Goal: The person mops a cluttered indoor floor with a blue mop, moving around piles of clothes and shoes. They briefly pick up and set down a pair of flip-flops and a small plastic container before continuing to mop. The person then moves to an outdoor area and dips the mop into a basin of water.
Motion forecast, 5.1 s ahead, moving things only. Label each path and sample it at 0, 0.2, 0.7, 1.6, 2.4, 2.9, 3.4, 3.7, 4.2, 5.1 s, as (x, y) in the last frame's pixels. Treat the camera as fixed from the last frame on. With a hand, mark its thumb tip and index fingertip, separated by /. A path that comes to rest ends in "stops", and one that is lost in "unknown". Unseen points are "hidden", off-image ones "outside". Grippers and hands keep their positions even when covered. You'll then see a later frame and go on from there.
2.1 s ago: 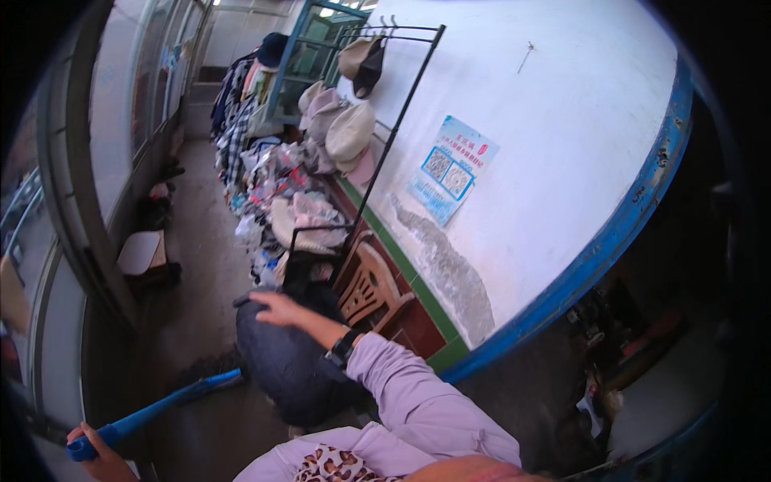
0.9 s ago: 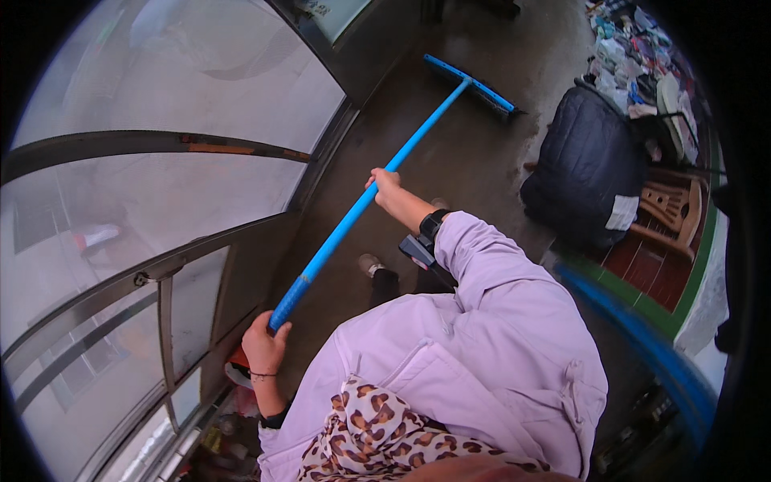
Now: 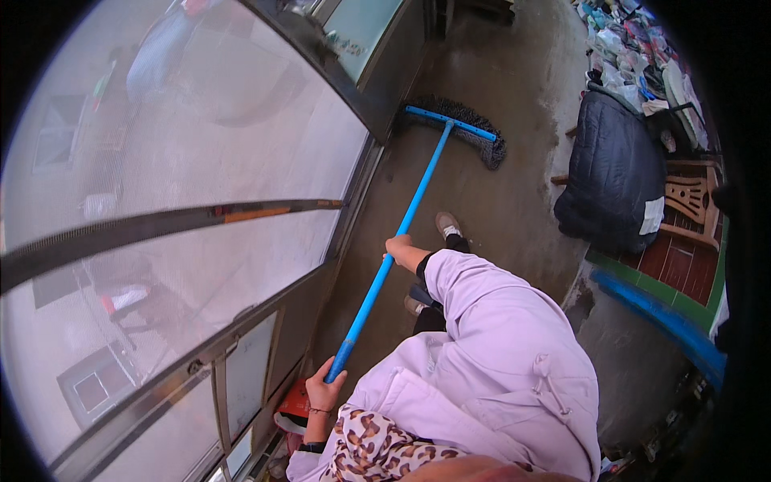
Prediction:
blue mop with grey string head: (417, 199) (428, 155) (453, 90) (380, 309) (365, 318) (404, 216) (474, 136) (460, 185) (409, 323) (496, 171)
left hand: (344, 373)/(332, 359) (360, 321)/(347, 307) (409, 197)/(396, 184) (339, 456)/(331, 444) (308, 478)/(301, 467) (334, 390)/(327, 375) (443, 250)/(437, 237) (404, 325)/(399, 308) (332, 466)/(326, 452) (433, 299)/(423, 280)
right hand: (393, 240)/(395, 242) (405, 194)/(407, 196) (431, 109)/(449, 109) (359, 344)/(375, 342) (362, 316)/(370, 312) (394, 226)/(410, 220) (449, 166)/(460, 163) (418, 243)/(429, 235) (389, 325)/(392, 335) (463, 199)/(464, 191)

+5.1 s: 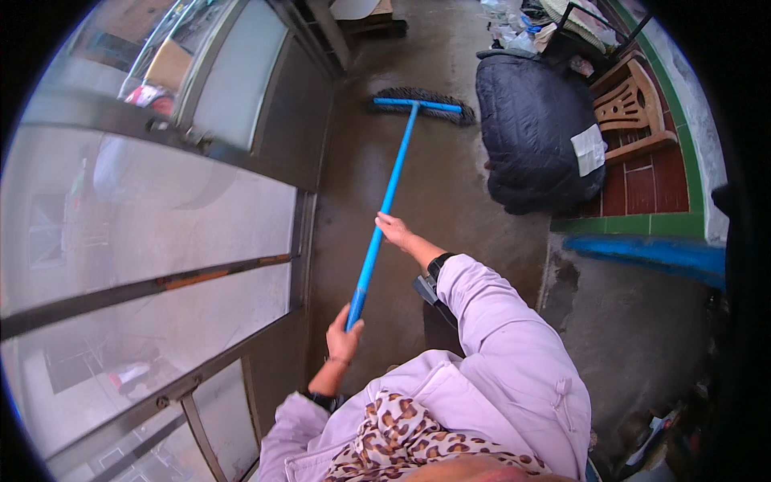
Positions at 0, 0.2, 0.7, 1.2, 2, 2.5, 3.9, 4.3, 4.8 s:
blue mop with grey string head: (393, 181) (401, 113) (388, 135) (364, 289) (358, 257) (389, 123) (450, 110) (456, 68) (451, 12)
left hand: (360, 322)/(348, 306) (378, 209)/(371, 195) (361, 234)/(350, 222) (335, 425)/(327, 411) (311, 404)/(301, 386) (341, 225)/(337, 204) (485, 183)/(480, 183) (489, 122)/(486, 123) (486, 52)/(483, 56)
right hand: (375, 220)/(378, 212) (406, 202)/(406, 200) (421, 215)/(418, 219) (359, 328)/(370, 328) (345, 274)/(348, 277) (367, 171)/(369, 173) (482, 231)/(492, 218) (489, 142)/(499, 141) (480, 39)/(490, 48)

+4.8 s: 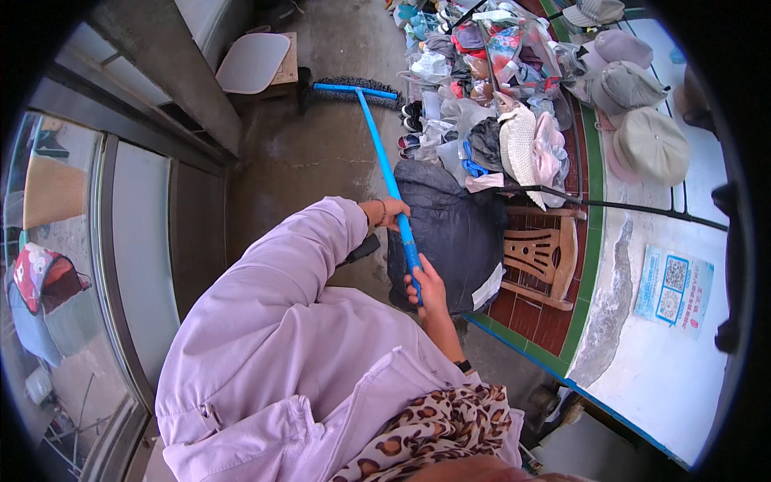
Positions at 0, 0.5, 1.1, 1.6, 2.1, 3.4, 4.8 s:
blue mop with grey string head: (383, 157) (398, 115) (400, 63) (384, 5) outside outside outside
left hand: (411, 214)/(406, 212) (429, 171)/(423, 170) (419, 108)/(413, 109) (403, 42)/(399, 42) outside outside outside
right hand: (414, 270)/(421, 256) (441, 221)/(448, 203) (433, 131)/(437, 121) (403, 44)/(408, 42) outside outside outside

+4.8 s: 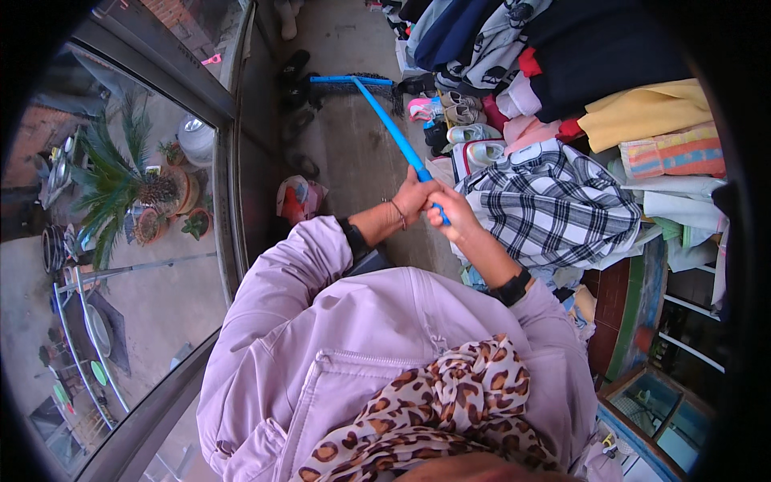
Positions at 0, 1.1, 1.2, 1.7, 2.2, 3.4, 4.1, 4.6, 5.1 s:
blue mop with grey string head: (394, 130) (371, 43) (367, 35) (344, 6) outside outside (354, 47) (380, 104) (370, 67)
left hand: (439, 185)/(428, 172) (394, 82)/(396, 85) (388, 73)/(392, 74) (358, 33)/(355, 35) (329, 34)/(335, 44) (316, 71)/(322, 76) (365, 87)/(362, 96) (400, 165)/(391, 153) (381, 106)/(366, 104)
right hand: (429, 196)/(430, 185) (390, 89)/(391, 81) (385, 78)/(387, 71) (355, 35)/(362, 34) (351, 20)/(359, 20) (331, 27)/(339, 26) (379, 116)/(388, 109) (412, 214)/(419, 205) (386, 136)/(390, 137)

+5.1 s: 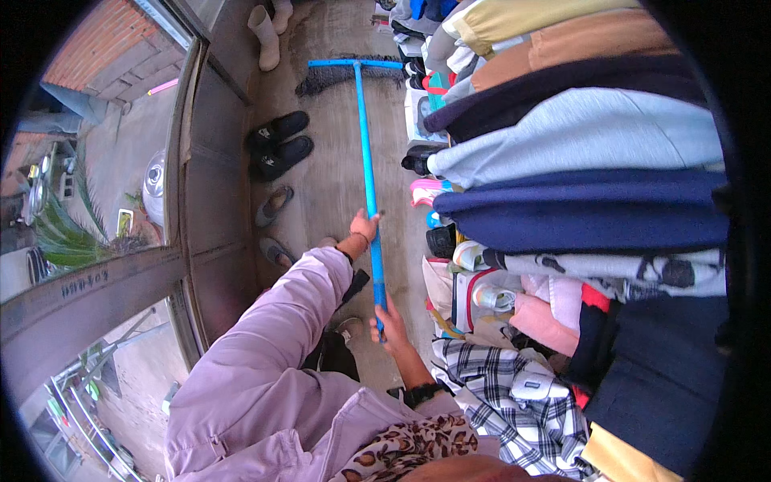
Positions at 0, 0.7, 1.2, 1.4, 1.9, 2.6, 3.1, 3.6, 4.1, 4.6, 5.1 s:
blue mop with grey string head: (367, 163) (360, 161) (367, 235) (359, 210) (340, 167) (370, 218) (369, 179) (357, 156) (339, 129) (330, 155) (342, 200)
pair of black slide sandals: (279, 145) (279, 145) (279, 145) (279, 145) (279, 145) (279, 145) (279, 145) (280, 166) (272, 188) (266, 210) (266, 222)
left hand: (377, 217)/(358, 206) (374, 193)/(364, 190) (383, 291)/(375, 289) (376, 256)/(372, 258) (356, 199)/(353, 205) (354, 265)/(348, 267) (279, 171)/(275, 155) (276, 169)/(274, 170) (258, 196)/(257, 191) (253, 215)/(250, 209) (254, 229)/(251, 222)
right hand: (377, 308)/(383, 293) (371, 300)/(373, 287) (383, 406)/(390, 386) (383, 380)/(391, 359) (379, 317)/(387, 297) (397, 370)/(402, 369) (389, 294)/(395, 297) (368, 218)/(374, 213) (344, 163)/(352, 153) (337, 185)/(341, 161) (372, 257)/(373, 232)

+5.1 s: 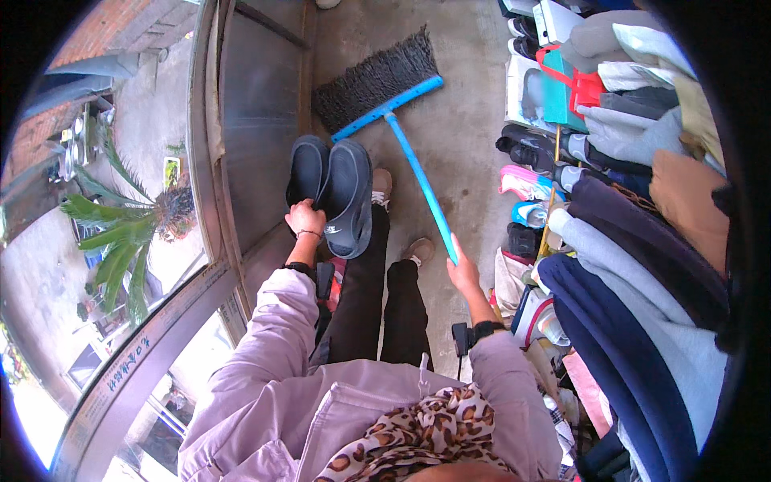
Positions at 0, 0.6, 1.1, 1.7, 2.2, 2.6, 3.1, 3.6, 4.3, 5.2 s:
blue mop with grey string head: (424, 187) (457, 166) (461, 80) (433, 148) (443, 211) (459, 235) (459, 230) (464, 230) (415, 239) (410, 256)
pair of black slide sandals: (330, 194) (332, 167) (323, 167) (327, 188) (327, 169) (340, 111) (350, 85) stops
grey slip-on shoe: (344, 166) (344, 166) (344, 166) (344, 166) (344, 166) (344, 166) (344, 166) (339, 174) (303, 193) (316, 228)
left hand: (316, 212)/(312, 202) (316, 184)/(312, 175) (308, 182)/(303, 175) (316, 206)/(310, 198) (315, 183)/(311, 175) (325, 117)/(324, 113) (331, 95)/(334, 90) (346, 192)/(344, 183) (303, 196)/(298, 195) (315, 231)/(308, 229)
right hand: (449, 261)/(456, 233) (471, 274)/(485, 247) (460, 113)/(471, 91) (434, 183)/(442, 155) (455, 299)/(466, 275) (469, 347)/(482, 324) (471, 341)/(483, 324) (475, 344)/(487, 326) (432, 326)/(441, 303) (431, 316)/(437, 293)

